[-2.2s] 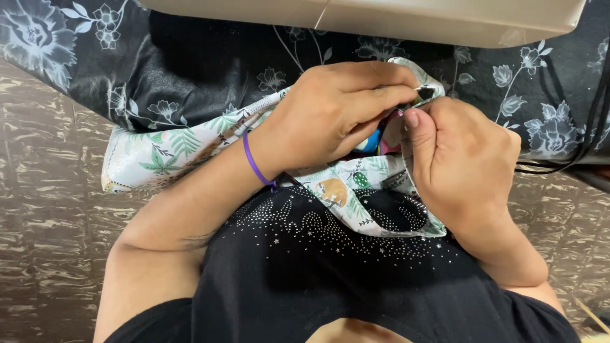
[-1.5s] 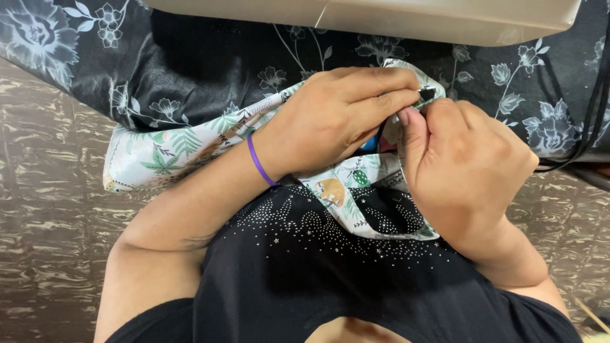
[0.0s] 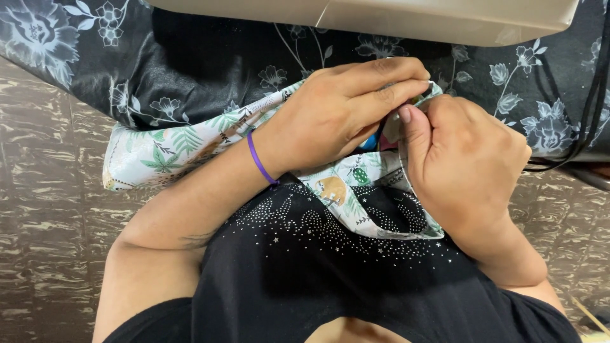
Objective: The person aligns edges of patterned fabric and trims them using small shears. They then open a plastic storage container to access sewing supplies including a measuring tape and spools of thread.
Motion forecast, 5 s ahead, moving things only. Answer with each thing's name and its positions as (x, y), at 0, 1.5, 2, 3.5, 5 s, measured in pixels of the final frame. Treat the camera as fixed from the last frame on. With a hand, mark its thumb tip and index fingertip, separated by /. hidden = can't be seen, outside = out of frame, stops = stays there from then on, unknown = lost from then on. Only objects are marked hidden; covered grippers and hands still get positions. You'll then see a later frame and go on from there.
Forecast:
white leaf-print fabric bag: (319, 173) (314, 169) (314, 167) (308, 162) (305, 164)
yellow thread snips: hidden (466, 91) (464, 78) (460, 127) (397, 98)
left hand: (403, 109)/(422, 86) (377, 102)/(401, 70) (390, 97)/(394, 42) (385, 79)/(386, 91) (386, 84)/(380, 93)
right hand: (411, 104)/(438, 137) (418, 78)/(421, 88) (414, 81)/(418, 89) (440, 131)/(423, 124) (404, 104)/(433, 131)

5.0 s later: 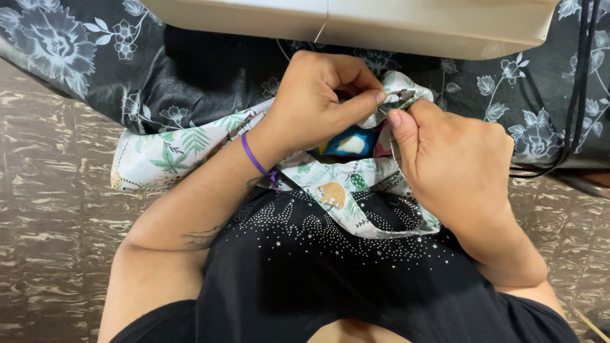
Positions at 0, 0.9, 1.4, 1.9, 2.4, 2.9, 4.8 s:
white leaf-print fabric bag: (305, 170) (304, 168) (309, 169) (312, 167) (339, 183) (354, 256) outside
yellow thread snips: (391, 108) (413, 115) (445, 111) (520, 130) (537, 110) stops
left hand: (380, 94)/(375, 102) (383, 90)/(381, 95) (380, 113)/(385, 91) (380, 109)/(391, 103) (382, 121)/(391, 130) (388, 248)/(390, 224) unknown
right hand: (397, 113)/(426, 139) (416, 129)/(421, 137) (405, 88)/(411, 97) (462, 100)/(457, 107) (475, 104)/(468, 108) (440, 201)/(440, 202) outside

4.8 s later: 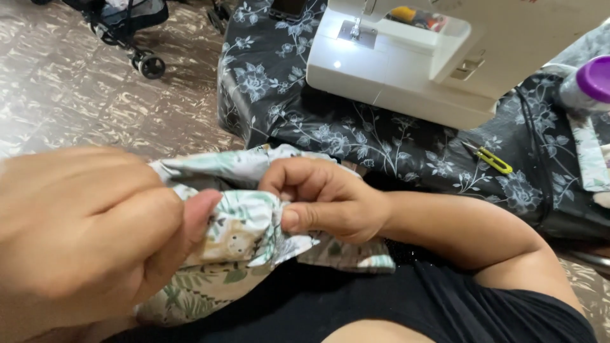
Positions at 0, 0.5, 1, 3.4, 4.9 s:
white leaf-print fabric bag: (243, 229) (133, 190) (245, 165) (241, 121) (238, 162)
right hand: (284, 222)/(271, 209) (214, 138)/(169, 115) (333, 117)/(310, 112) (348, 71)/(344, 58) (251, 129)/(248, 97)

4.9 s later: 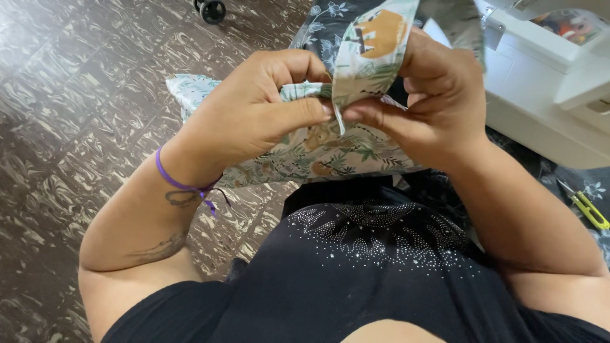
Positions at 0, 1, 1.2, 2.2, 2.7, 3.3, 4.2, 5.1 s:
white leaf-print fabric bag: (315, 143) (315, 154) (310, 163) (310, 168) (310, 166) (309, 166) (324, 169) (288, 150)
left hand: (336, 108)/(341, 102) (345, 128)/(322, 113) (344, 147)/(304, 141) (342, 139)/(296, 144) (343, 143)/(314, 154) (337, 145)/(307, 159) (342, 141)/(327, 165) (363, 160)/(357, 186)
right hand: (341, 112)/(347, 76) (358, 137)/(361, 132) (357, 141)/(369, 138) (345, 141)/(379, 142) (348, 143)/(367, 146) (345, 142)/(342, 128) (373, 162)/(367, 160) (383, 181)/(378, 175)

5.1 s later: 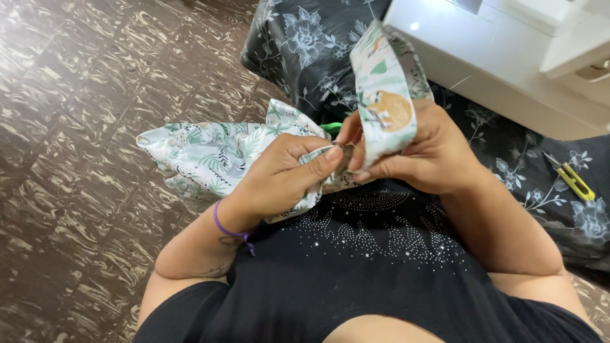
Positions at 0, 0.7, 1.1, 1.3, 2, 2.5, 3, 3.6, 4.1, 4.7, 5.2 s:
white leaf-print fabric bag: (257, 148) (250, 157) (253, 156) (253, 155) (257, 158) (258, 158) (273, 148) (382, 150) (456, 156) (436, 162) (426, 166)
yellow thread snips: (571, 178) (571, 178) (571, 178) (571, 178) (571, 178) (571, 178) (571, 178) (571, 178) (581, 162) (605, 177) (551, 282)
left hand: (341, 153)/(338, 179) (346, 154)/(330, 185) (347, 153)/(338, 183) (347, 151)/(340, 181) (350, 152)/(347, 176) (354, 155)/(350, 176) (351, 149)/(351, 164) (494, 163)/(482, 176) outside (544, 199)/(558, 209) (535, 192)/(547, 205)
right hand: (363, 175)/(358, 169) (411, 190)/(393, 186) (412, 202)/(394, 190) (420, 210)/(399, 192) (420, 230)/(402, 221) (413, 232)/(403, 227) (431, 233)/(408, 203) (580, 175)/(597, 165) (576, 174)/(580, 175) (590, 182)/(591, 178) (507, 281)/(522, 257)

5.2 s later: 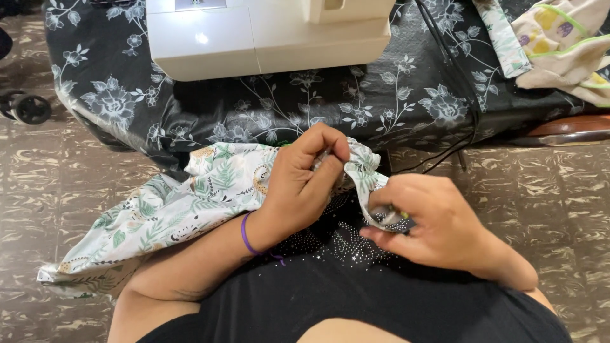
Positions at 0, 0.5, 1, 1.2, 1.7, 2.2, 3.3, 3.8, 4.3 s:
yellow thread snips: (393, 217) (339, 242) (344, 246) (401, 227) (396, 184) (399, 180) (369, 238) (387, 205) (358, 205)
left hand: (335, 153)/(345, 159) (331, 153)/(344, 159) (355, 191)/(340, 167) (349, 190)/(339, 167) (353, 189)/(342, 162) (363, 196)/(352, 177) (323, 221)/(317, 227) (330, 208)/(331, 206) (325, 213)/(325, 206)
right hand: (365, 237)/(367, 208) (340, 235)/(327, 212) (354, 237)/(332, 224) (400, 240)/(369, 195) (391, 199)/(403, 169) (369, 182)/(375, 188) (373, 211)/(364, 200) (365, 209)/(365, 228) (349, 213)/(359, 235)

